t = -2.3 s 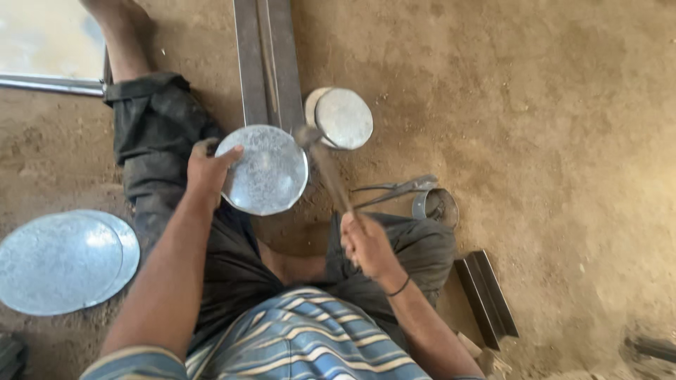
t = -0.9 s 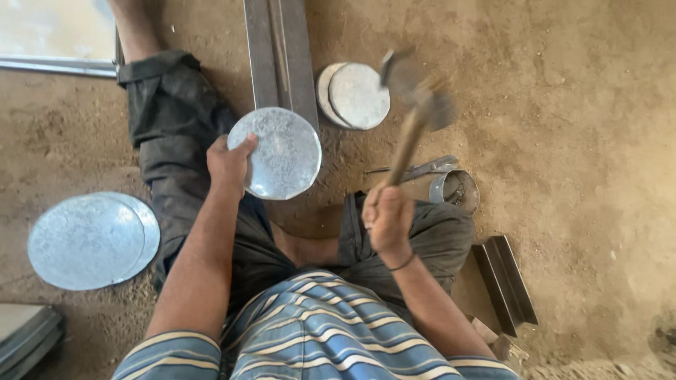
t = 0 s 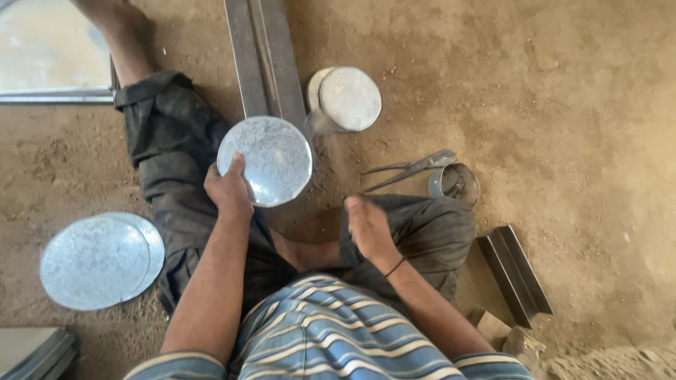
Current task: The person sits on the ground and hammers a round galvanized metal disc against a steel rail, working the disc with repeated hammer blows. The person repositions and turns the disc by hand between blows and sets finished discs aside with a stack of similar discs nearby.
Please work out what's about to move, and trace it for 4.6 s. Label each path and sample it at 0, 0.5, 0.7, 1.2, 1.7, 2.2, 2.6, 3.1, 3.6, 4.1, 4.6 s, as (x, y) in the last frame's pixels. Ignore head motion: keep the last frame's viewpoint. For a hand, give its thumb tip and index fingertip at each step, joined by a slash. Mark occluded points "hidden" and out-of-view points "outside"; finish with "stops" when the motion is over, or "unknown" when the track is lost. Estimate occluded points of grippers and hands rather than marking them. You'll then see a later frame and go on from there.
wooden-handled hammer: (344, 179) (344, 176) (396, 167) (351, 190) (341, 198) (334, 187) (345, 181) (347, 174) (366, 157) (329, 159) (316, 191)
left hand: (237, 154)/(234, 153) (233, 156)/(230, 154) (232, 158)/(229, 158) (231, 158)/(229, 158) (228, 165)/(226, 162) (249, 139)/(227, 132) (251, 149)/(245, 151) (244, 151)/(240, 149) (243, 154)/(241, 155) (250, 144)/(247, 146) (252, 167)/(249, 163)
right hand: (350, 195)/(350, 217) (354, 202)/(355, 223) (386, 205)/(372, 225) (355, 213)/(352, 228) (346, 225)/(346, 240) (351, 210)/(351, 228) (350, 194)/(354, 218) (360, 201)/(359, 221) (371, 191)/(365, 212) (334, 174)/(341, 194) (327, 214)/(333, 232)

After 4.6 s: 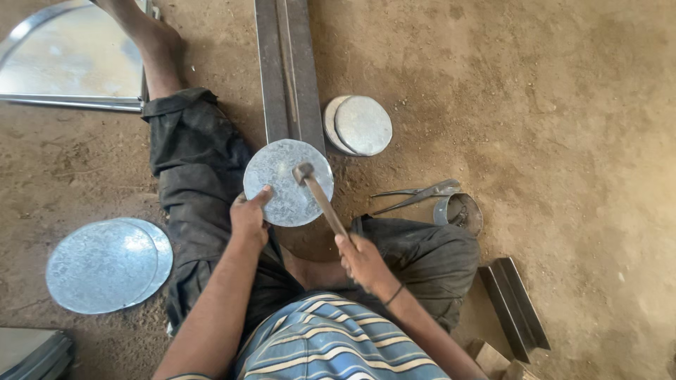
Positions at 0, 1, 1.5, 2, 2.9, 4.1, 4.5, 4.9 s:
round galvanized metal disc: (288, 183) (281, 182) (280, 181) (278, 179) (278, 179) (291, 148) (301, 169) (302, 169)
wooden-handled hammer: (328, 211) (350, 202) (363, 206) (369, 214) (330, 186) (353, 228) (356, 222) (379, 217)
left hand: (268, 184)/(264, 180) (261, 169)/(256, 167) (258, 170)/(252, 166) (255, 170)/(250, 168) (253, 170)/(248, 169) (259, 171)/(263, 152) (280, 172)/(253, 149) (294, 159)/(271, 160)
right hand: (338, 235)/(342, 252) (357, 222)/(362, 241) (367, 232)/(364, 251) (373, 238)/(367, 255) (344, 209)/(344, 227) (347, 235)/(346, 247) (353, 228)/(351, 234) (377, 220)/(374, 228)

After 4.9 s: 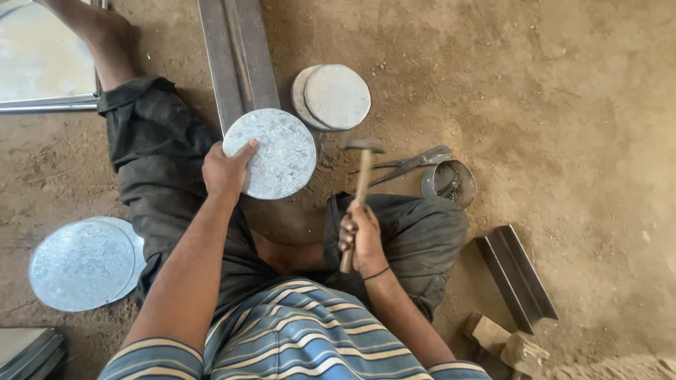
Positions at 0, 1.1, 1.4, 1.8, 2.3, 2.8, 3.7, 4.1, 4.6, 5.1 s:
round galvanized metal disc: (269, 153) (258, 161) (257, 161) (256, 169) (254, 168) (250, 165) stops
wooden-handled hammer: (359, 198) (341, 206) (347, 206) (339, 214) (353, 201) (367, 199) (334, 210) (345, 206) (339, 205) (367, 197)
left hand: (257, 143)/(236, 146) (249, 149)/(217, 131) (242, 153)/(220, 155) (249, 156)/(230, 154) (241, 151)/(202, 144) (241, 151)/(216, 153) (251, 152)/(212, 127) (241, 157)/(198, 149) (246, 152)/(215, 141) (252, 154)/(209, 123)
right hand: (357, 202)/(355, 211) (333, 215)/(340, 220) (339, 214)/(344, 221) (334, 220)/(341, 226) (341, 214)/(346, 222) (344, 211)/(348, 219) (331, 218)/(337, 225) (340, 215)/(343, 222) (337, 213)/(338, 224) (353, 207)/(349, 219)

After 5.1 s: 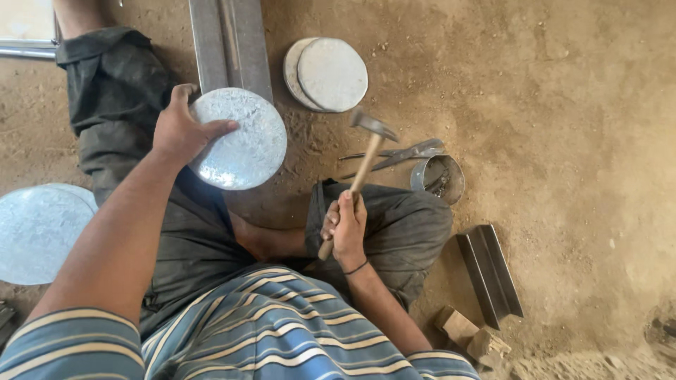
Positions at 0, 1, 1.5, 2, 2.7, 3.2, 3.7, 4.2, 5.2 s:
wooden-handled hammer: (356, 187) (321, 196) (348, 186) (361, 188) (352, 186) (344, 193) (325, 199) (325, 193) (364, 191)
left hand: (237, 129)/(190, 89) (228, 130)/(195, 116) (235, 132)/(197, 102) (219, 126)/(174, 119) (231, 132)/(198, 117) (236, 134)/(202, 106) (222, 134)/(186, 128) (226, 132)/(184, 113) (212, 126)/(159, 111)
right hand: (340, 195)/(335, 207) (325, 198)/(322, 212) (340, 194)/(332, 208) (345, 193)/(337, 206) (343, 194)/(335, 206) (335, 199)/(332, 214) (323, 207)/(325, 217) (323, 201)/(324, 213) (341, 195)/(340, 205)

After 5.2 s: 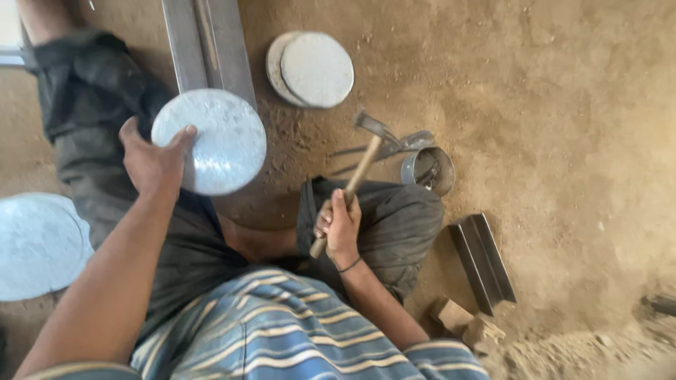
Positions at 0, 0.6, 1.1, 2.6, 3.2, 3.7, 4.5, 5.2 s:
round galvanized metal disc: (209, 141) (211, 141) (210, 142) (204, 133) (202, 128) (201, 123) (200, 121) (206, 114)
wooden-handled hammer: (353, 187) (312, 189) (337, 179) (289, 171) (294, 177) (303, 171) (291, 183) (291, 185)
left hand: (194, 128)/(137, 114) (201, 127)/(171, 114) (196, 124)/(134, 97) (174, 118)/(152, 119) (170, 130)/(163, 128) (172, 123)/(163, 123) (171, 126)/(162, 123) (170, 99)/(162, 95)
right hand: (330, 192)/(329, 202) (309, 197)/(311, 208) (323, 188)/(322, 201) (290, 185)/(288, 189) (296, 190)/(296, 198) (295, 191)/(293, 193) (294, 195)/(294, 207) (296, 196)/(295, 211)

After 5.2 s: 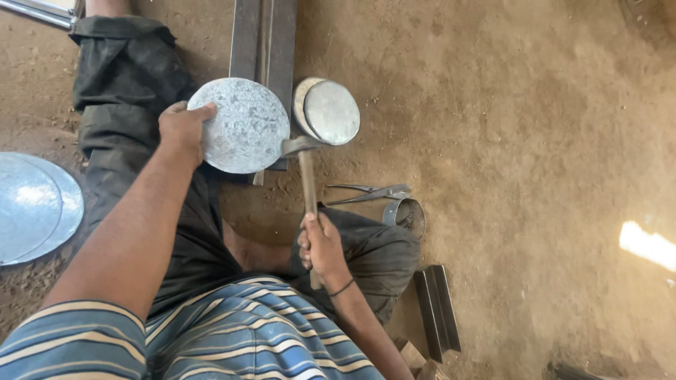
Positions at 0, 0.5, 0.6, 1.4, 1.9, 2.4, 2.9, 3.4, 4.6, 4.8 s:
round galvanized metal disc: (239, 126) (236, 124) (236, 122) (238, 125) (254, 122) (255, 120) (247, 125) (246, 119) (250, 124) (243, 141)
wooden-handled hammer: (311, 206) (322, 202) (306, 207) (310, 208) (324, 206) (305, 214) (324, 202) (325, 207) (308, 216) (301, 227)
left hand: (214, 104)/(204, 98) (210, 123)/(205, 122) (216, 130)/(209, 129) (209, 127)/(210, 124) (231, 132)/(238, 137) (230, 98)/(227, 95) (218, 120)/(214, 118) (222, 110)/(217, 105) (231, 148)/(224, 156) (240, 178)/(241, 193)
right hand: (314, 216)/(307, 230) (312, 213)/(307, 226) (309, 216)/(306, 229) (308, 221)/(305, 235) (317, 218)/(312, 233) (310, 224)/(308, 240) (319, 220)/(313, 237) (319, 219)/(313, 238) (304, 235)/(301, 249) (304, 232)/(310, 229)

